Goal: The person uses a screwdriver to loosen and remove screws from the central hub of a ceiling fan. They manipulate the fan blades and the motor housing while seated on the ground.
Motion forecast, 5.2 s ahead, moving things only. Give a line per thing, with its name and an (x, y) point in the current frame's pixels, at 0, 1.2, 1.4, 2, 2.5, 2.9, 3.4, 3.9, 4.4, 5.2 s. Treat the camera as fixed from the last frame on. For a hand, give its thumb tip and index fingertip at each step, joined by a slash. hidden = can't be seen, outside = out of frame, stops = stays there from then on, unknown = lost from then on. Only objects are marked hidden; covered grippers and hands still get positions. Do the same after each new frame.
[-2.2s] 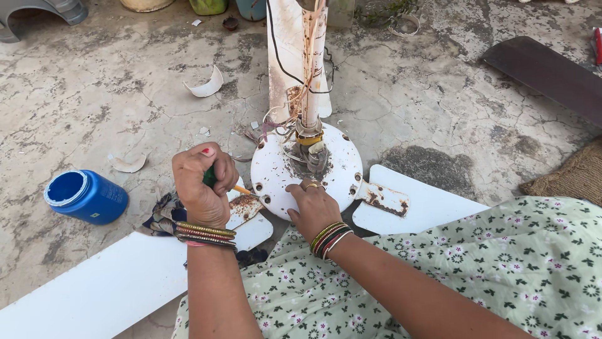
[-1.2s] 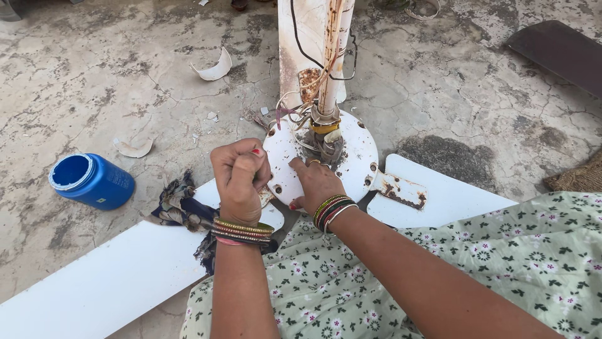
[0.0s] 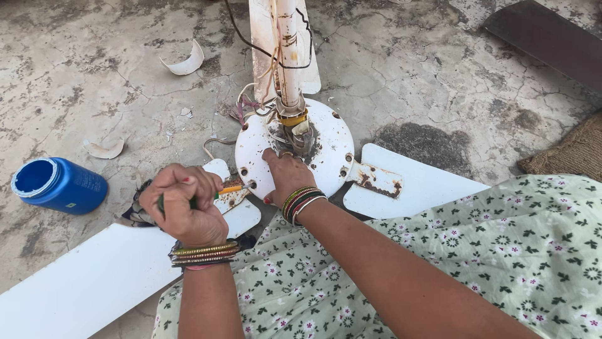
green-handled screwdriver: (214, 192) (216, 182) (218, 181) (207, 174) (207, 166) hidden hidden hidden hidden (220, 177)
left hand: (184, 181)/(195, 189) (190, 152)/(200, 161) (192, 150)/(199, 168) (212, 140)/(230, 165) (202, 128)/(211, 169) (224, 110)/(233, 157) (181, 120)/(204, 165) (169, 131)/(209, 171) (133, 170)/(179, 190) (168, 128)/(191, 169)
right hand: (268, 202)/(270, 158) (267, 205)/(269, 158) (268, 204)/(269, 158) (222, 198)/(224, 179) (212, 181)/(217, 181) (214, 169)/(220, 157) (201, 183)/(204, 175) (204, 193)/(209, 188) (199, 214)/(199, 205) (198, 187)/(202, 175)

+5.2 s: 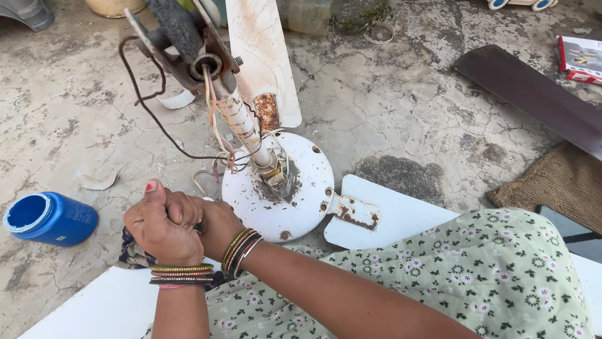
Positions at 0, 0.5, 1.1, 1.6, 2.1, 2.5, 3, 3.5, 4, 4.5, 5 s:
green-handled screwdriver: (198, 226) (217, 220) (307, 214) (339, 203) (330, 208) (309, 226) (314, 228) (326, 218) (321, 219) (295, 215) (297, 257)
rusty white ceiling fan: (278, 186) (283, 189) (295, 181) (295, 184) (294, 183) (293, 183) (298, 185) (298, 183) (296, 182) (304, 184) (315, 204)
left hand: (150, 184)/(170, 219) (224, 183)/(224, 211) (297, 170)/(299, 204) (351, 168)/(343, 201) (338, 170)/(333, 203) (299, 182)/(302, 215) (316, 198)/(304, 234) (325, 193)/(319, 226) (319, 189)/(314, 224) (297, 179)/(272, 193) (270, 222)/(247, 240)
right hand: (180, 230)/(185, 218) (342, 213)/(338, 203) (344, 197)/(337, 189) (340, 192)/(344, 191) (340, 190)/(342, 189) (341, 191)/(342, 187) (334, 203)/(335, 198) (322, 227)/(315, 211) (318, 232)/(310, 215) (326, 224)/(320, 211) (319, 205)/(321, 186)

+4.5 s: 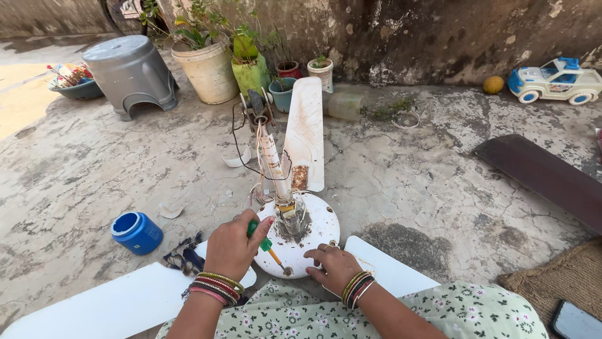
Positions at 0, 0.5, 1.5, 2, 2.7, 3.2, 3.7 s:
green-handled screwdriver: (268, 248) (253, 274) (191, 225) (206, 239) (207, 241) (182, 254) (194, 245)
rusty white ceiling fan: (297, 233) (302, 251) (282, 240) stops
left hand: (271, 220)/(257, 229) (234, 240)/(222, 253) (143, 237)/(163, 244) (161, 234)/(177, 245) (164, 235)/(178, 245) (153, 234)/(160, 249) (188, 226)/(185, 234)
right hand: (308, 270)/(307, 258) (304, 251)/(311, 237) (295, 229)/(302, 224) (291, 234)/(309, 218) (291, 237)/(309, 217) (296, 255)/(307, 245) (247, 254)/(242, 233)

